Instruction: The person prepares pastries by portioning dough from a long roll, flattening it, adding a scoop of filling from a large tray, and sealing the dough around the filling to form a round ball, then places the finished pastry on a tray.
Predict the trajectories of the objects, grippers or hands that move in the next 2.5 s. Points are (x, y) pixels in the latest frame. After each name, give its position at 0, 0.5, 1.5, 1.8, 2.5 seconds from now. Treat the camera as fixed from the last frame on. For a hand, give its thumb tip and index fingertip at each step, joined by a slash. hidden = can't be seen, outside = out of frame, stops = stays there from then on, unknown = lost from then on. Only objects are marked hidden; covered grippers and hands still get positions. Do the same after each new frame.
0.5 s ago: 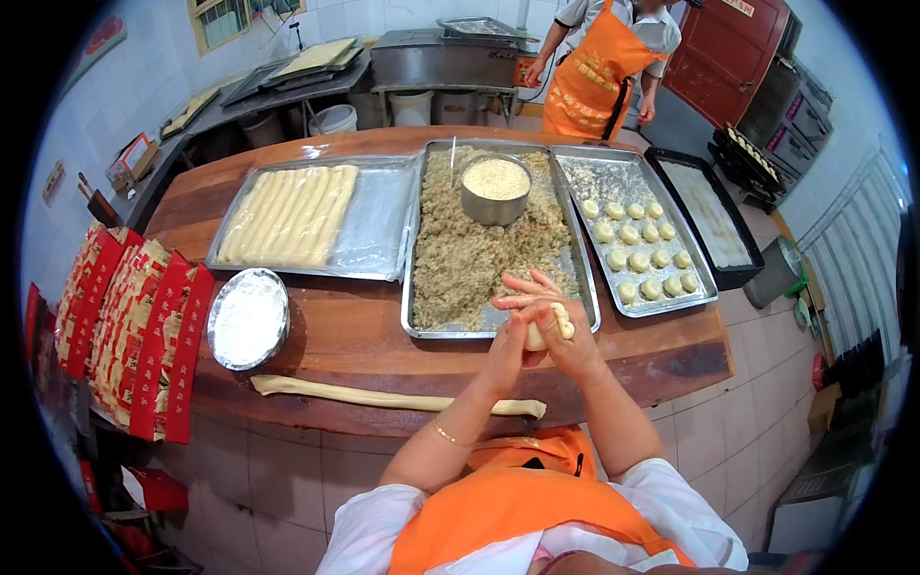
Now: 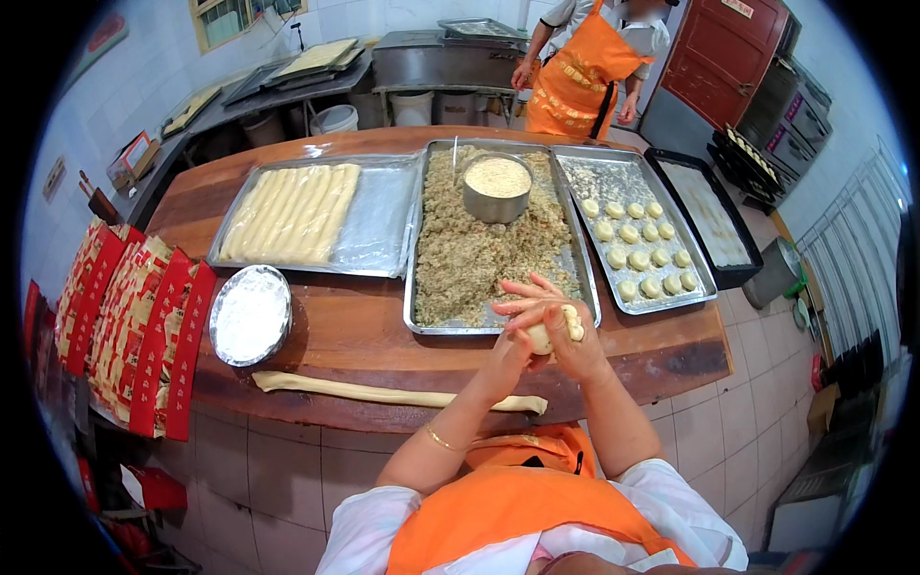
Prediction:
filled dough ball: (545, 335) (541, 340) (543, 357) (526, 346) (512, 337)
left hand: (533, 328)/(553, 308) (522, 344)/(548, 312) (531, 357)/(548, 323) (517, 341)/(535, 324) (477, 316)/(521, 315)
right hand: (549, 316)/(502, 320) (551, 323)/(502, 327) (558, 335)/(502, 343) (530, 331)/(522, 326) (543, 342)/(545, 333)

